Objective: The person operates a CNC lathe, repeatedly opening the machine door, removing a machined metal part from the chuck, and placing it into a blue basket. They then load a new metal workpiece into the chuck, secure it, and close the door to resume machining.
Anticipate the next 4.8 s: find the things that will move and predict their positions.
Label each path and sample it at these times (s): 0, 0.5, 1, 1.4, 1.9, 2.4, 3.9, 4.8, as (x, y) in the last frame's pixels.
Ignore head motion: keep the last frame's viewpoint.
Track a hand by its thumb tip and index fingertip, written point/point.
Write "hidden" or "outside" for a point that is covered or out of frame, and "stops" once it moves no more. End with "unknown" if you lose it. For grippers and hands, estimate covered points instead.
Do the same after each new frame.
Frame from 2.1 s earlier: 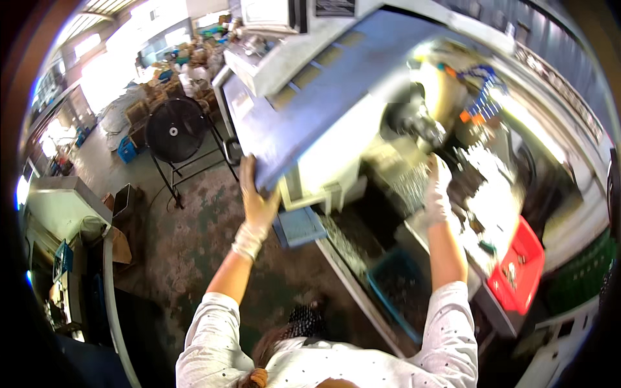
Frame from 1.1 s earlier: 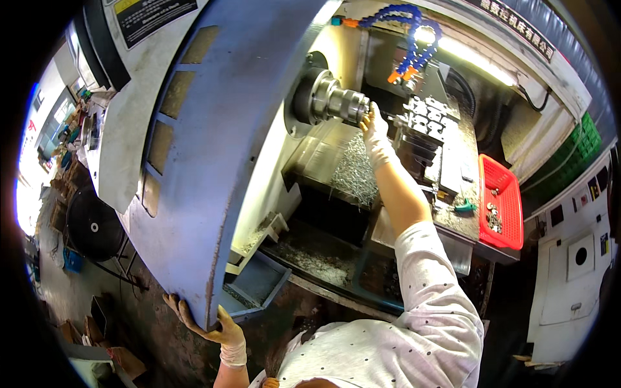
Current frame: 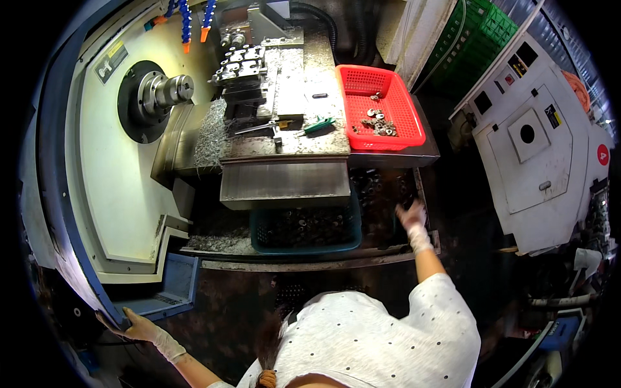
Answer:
green air blow gun with hose: hidden (412, 223) (247, 120) (199, 121) (203, 117) (199, 115) hidden hidden
left hand: (117, 306)/(97, 315) (120, 304)/(97, 308) (131, 303)/(104, 306) (136, 300)/(107, 302) (134, 300)/(107, 302) (132, 303)/(104, 303) (124, 309)/(100, 314) (132, 311)/(107, 319)
right hand: (401, 200)/(418, 193) (408, 228)/(408, 229) (253, 130)/(255, 127) (195, 113)/(197, 118) (196, 116)/(196, 121) (192, 119)/(192, 124) (327, 207)/(327, 202) (200, 199)/(200, 197)

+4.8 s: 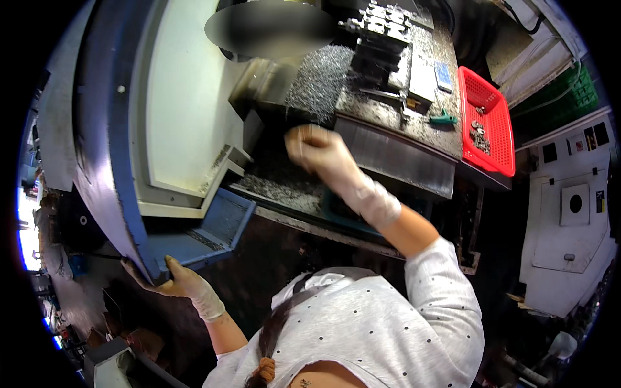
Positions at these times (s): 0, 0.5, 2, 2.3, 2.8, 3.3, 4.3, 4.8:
small round metal workpiece: (292, 142) (310, 17) (283, 14) hidden hidden hidden hidden hidden
left hand: (161, 258)/(126, 267) (169, 261)/(134, 269) (37, 183)/(31, 165) (216, 351)/(207, 354) outside outside outside outside
right hand: (295, 147)/(292, 144) (301, 20)/(324, 14) (250, 187)/(241, 186) (246, 314)/(243, 307) (216, 386)/(216, 382) outside outside outside

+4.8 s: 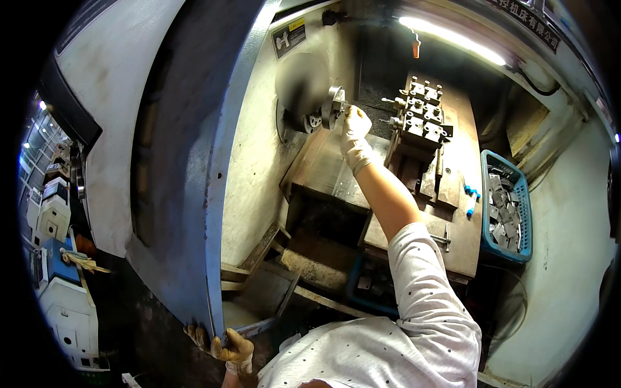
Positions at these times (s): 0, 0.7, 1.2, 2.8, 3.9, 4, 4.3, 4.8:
long metal hex key: (345, 106) (344, 118) (339, 120) (343, 125) (343, 108) (343, 111) (336, 137) (352, 122)
left hand: (223, 333)/(214, 335) (245, 344)/(225, 351) (345, 94)/(331, 77) (346, 99)/(342, 93) (328, 102)/(325, 86) (328, 102)/(325, 86) (340, 88)/(333, 85) (336, 93)/(331, 82)
right hand: (351, 107)/(347, 106) (336, 133)/(333, 130) (319, 150)/(327, 148) (333, 150)/(341, 141) (341, 103)/(330, 117) (340, 113)/(329, 126) (350, 106)/(333, 119) (355, 128)/(348, 135)

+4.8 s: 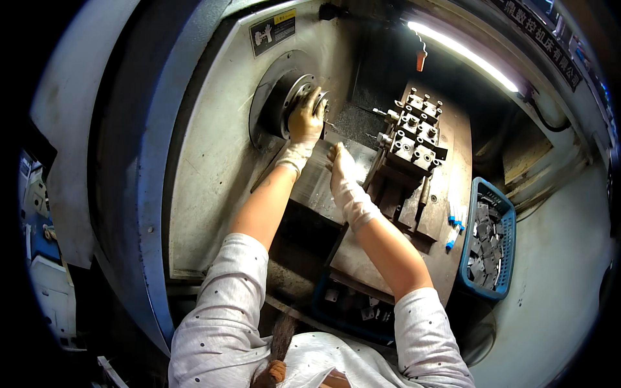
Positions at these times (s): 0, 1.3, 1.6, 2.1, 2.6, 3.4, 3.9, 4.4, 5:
square metal plate: hidden (326, 123) (323, 133) (320, 131) (319, 151) (370, 297) hidden hidden hidden
square metal plate: hidden hidden hidden hidden hidden hidden hidden (332, 304) (324, 277)
left hand: (323, 102)/(320, 89) (319, 145)/(315, 143) (317, 143)/(316, 138) (311, 143)/(310, 142) (317, 166)/(312, 160) (378, 292)/(374, 284) (370, 285)/(370, 279) (325, 304)/(325, 297) (309, 264)/(318, 263)
right hand: (340, 141)/(331, 147) (317, 126)/(330, 115) (316, 140)/(326, 115) (312, 140)/(326, 119) (310, 154)/(325, 142) (447, 329)/(458, 322) (437, 340)/(441, 335) (348, 303)/(343, 300) (342, 283)/(343, 267)

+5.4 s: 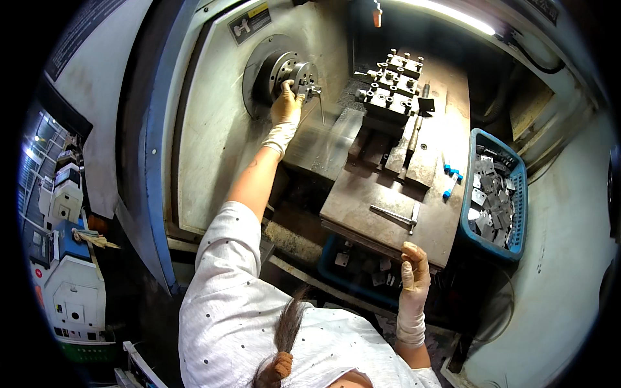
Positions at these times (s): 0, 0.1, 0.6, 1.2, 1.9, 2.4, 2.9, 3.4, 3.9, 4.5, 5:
long metal hex key: (322, 109) (322, 109) (322, 109) (322, 109) (323, 114) (304, 101) (317, 111) (297, 93) (309, 77) (320, 63) (332, 63)
left hand: (303, 95)/(292, 83) (301, 94)/(290, 79) (300, 95)/(278, 69) (309, 98)/(278, 72) (317, 97)/(293, 79) (307, 100)/(285, 78) (312, 95)/(296, 67) (310, 95)/(296, 70) (322, 69)/(326, 65) (316, 68)/(316, 66) (315, 70)/(312, 61)
right hand: (403, 260)/(408, 245) (403, 264)/(406, 251) (399, 267)/(398, 257) (330, 194)/(323, 184) (342, 128)/(336, 129) (302, 126)/(294, 111) (316, 123)/(313, 120) (289, 101)/(289, 102) (287, 115)/(294, 107) (326, 29)/(323, 45) (339, 38)/(342, 47)

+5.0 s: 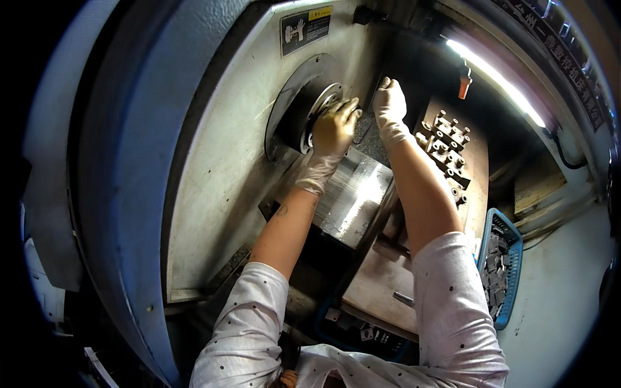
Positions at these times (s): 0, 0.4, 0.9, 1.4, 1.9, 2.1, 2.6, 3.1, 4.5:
long metal hex key: (370, 105) (372, 103) (376, 101) (379, 98) (388, 161) (403, 274) (413, 289) hidden hidden
left hand: (356, 113)/(355, 101) (355, 108)/(346, 99) (356, 111)/(347, 100) (351, 114)/(343, 99) (358, 115)/(347, 100) (364, 146)/(340, 123) unknown
right hand: (386, 76)/(383, 87) (374, 66)/(369, 79) (385, 67)/(378, 77) (368, 99)/(355, 113) (392, 193)/(388, 189) (413, 266)/(415, 259) (368, 340)/(366, 333) (234, 379)/(227, 375) unknown

